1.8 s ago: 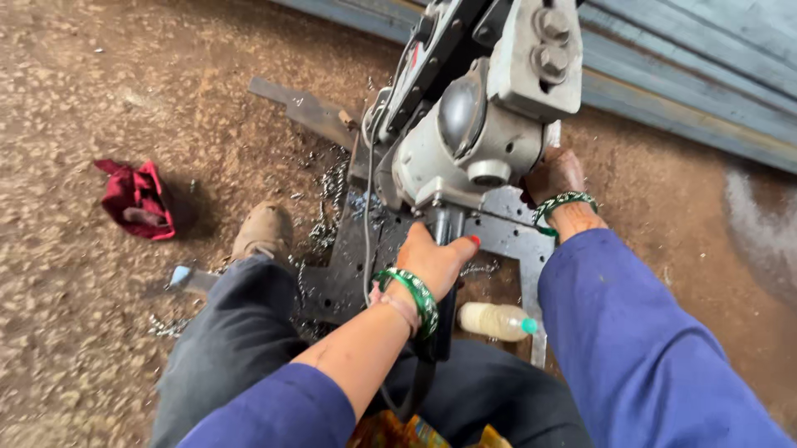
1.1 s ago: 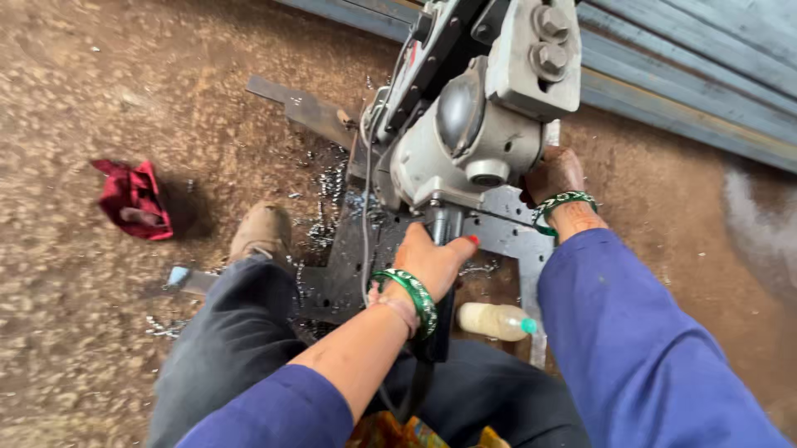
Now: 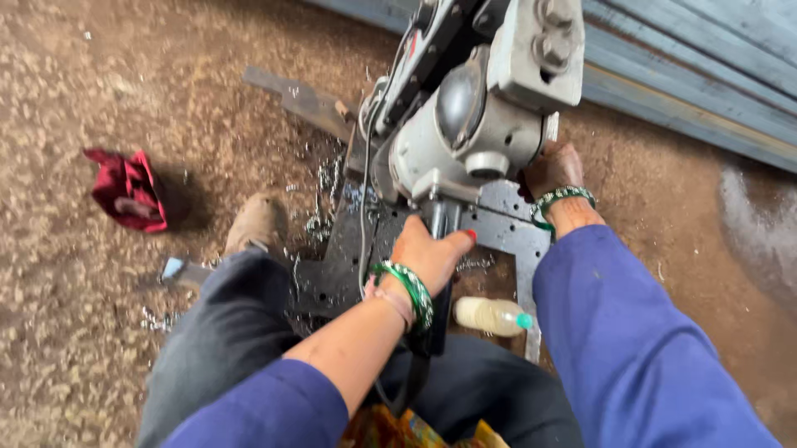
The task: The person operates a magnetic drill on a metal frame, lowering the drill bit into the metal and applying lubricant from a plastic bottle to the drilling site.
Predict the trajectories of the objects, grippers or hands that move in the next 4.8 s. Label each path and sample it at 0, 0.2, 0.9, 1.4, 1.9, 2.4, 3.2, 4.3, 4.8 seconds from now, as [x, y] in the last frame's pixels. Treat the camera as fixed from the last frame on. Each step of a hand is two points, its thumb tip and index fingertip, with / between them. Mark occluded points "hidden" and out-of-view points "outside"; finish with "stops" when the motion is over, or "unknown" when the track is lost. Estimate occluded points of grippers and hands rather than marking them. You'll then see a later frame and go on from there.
left hand: [475, 238]/[432, 233] [475, 238]/[433, 235] [478, 240]/[438, 238] [477, 239]/[435, 233] [476, 233]/[436, 233] [479, 234]/[437, 233] [451, 208]/[443, 228] [463, 228]/[445, 240] [464, 229]/[447, 241]
right hand: [523, 169]/[523, 174] [532, 179]/[539, 179] [524, 180]/[532, 176] [536, 175]/[543, 175] [526, 172]/[533, 181] [529, 176]/[536, 175] [525, 190]/[551, 166] [522, 172]/[541, 174] [521, 174]/[538, 178]

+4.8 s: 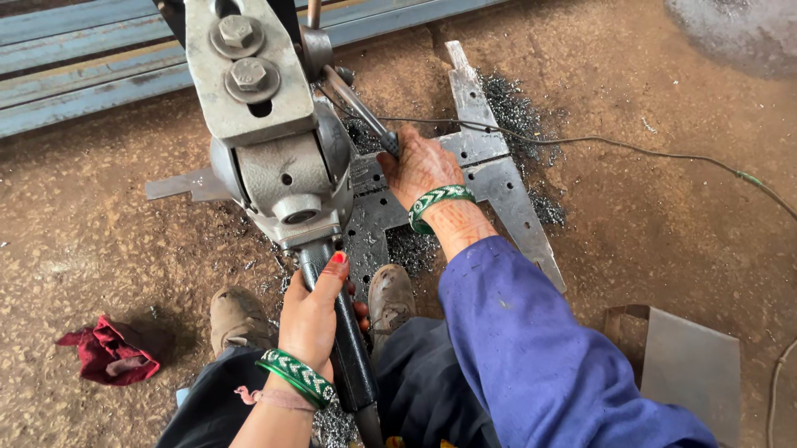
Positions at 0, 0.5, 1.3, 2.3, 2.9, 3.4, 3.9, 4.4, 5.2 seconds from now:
left hand: [339, 256]/[340, 270] [350, 263]/[342, 273] [339, 256]/[341, 269] [352, 267]/[344, 274] stops

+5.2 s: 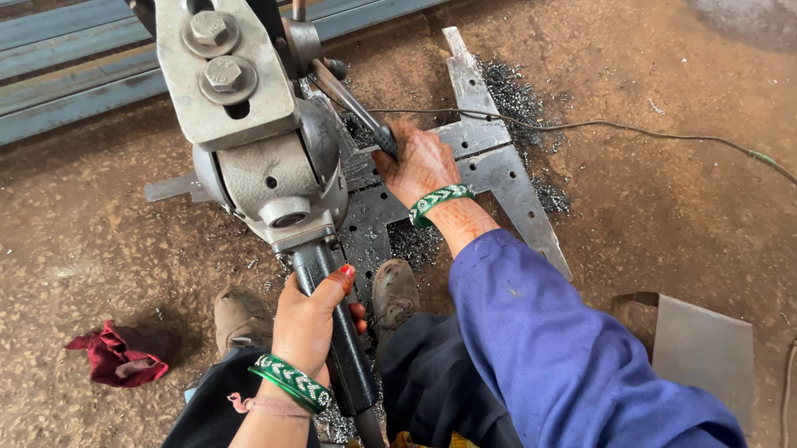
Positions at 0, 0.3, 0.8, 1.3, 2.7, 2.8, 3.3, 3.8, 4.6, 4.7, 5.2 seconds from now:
right hand: [377, 156]/[391, 145] [374, 155]/[389, 146] [374, 156]/[390, 148] [373, 156]/[386, 142] [370, 151]/[387, 144] [368, 143]/[379, 131] [364, 131]/[375, 127] [367, 140]/[377, 131] stops

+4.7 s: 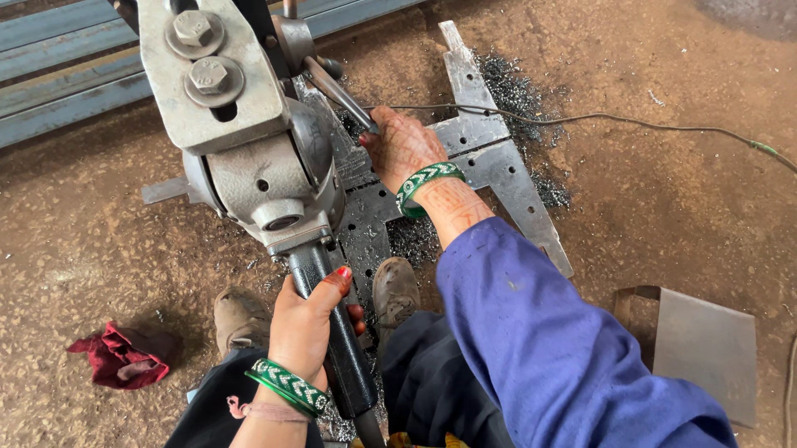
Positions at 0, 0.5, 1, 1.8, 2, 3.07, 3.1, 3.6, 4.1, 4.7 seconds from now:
right hand: [364, 137]/[373, 127] [364, 137]/[373, 131] [362, 137]/[371, 132] [361, 163]/[380, 139] [369, 178]/[390, 146] [372, 179]/[386, 149] [371, 179]/[386, 151] [373, 176]/[389, 151] [373, 174]/[394, 160] [373, 175]/[393, 159]

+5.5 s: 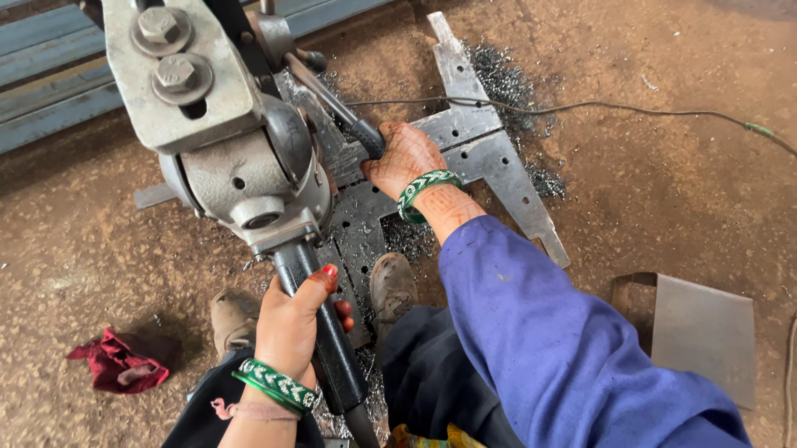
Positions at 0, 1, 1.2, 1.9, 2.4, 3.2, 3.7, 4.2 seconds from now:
drill feed lever with black grips: [334, 102] [332, 103] [333, 105] [333, 104] [334, 104] [338, 109] outside outside
left hand: [329, 271]/[323, 274] [327, 270]/[323, 273] [328, 269]/[323, 270] [326, 272]/[323, 273] [326, 273]/[321, 276] [331, 264]/[327, 273] [358, 244]/[337, 250] [343, 267]/[326, 281]
right hand: [363, 167]/[382, 154] [365, 166]/[381, 153] [365, 169]/[381, 155] [366, 169]/[383, 158] [366, 166]/[383, 154] [366, 169]/[380, 153] [393, 123]/[400, 99] [407, 142]/[403, 107]

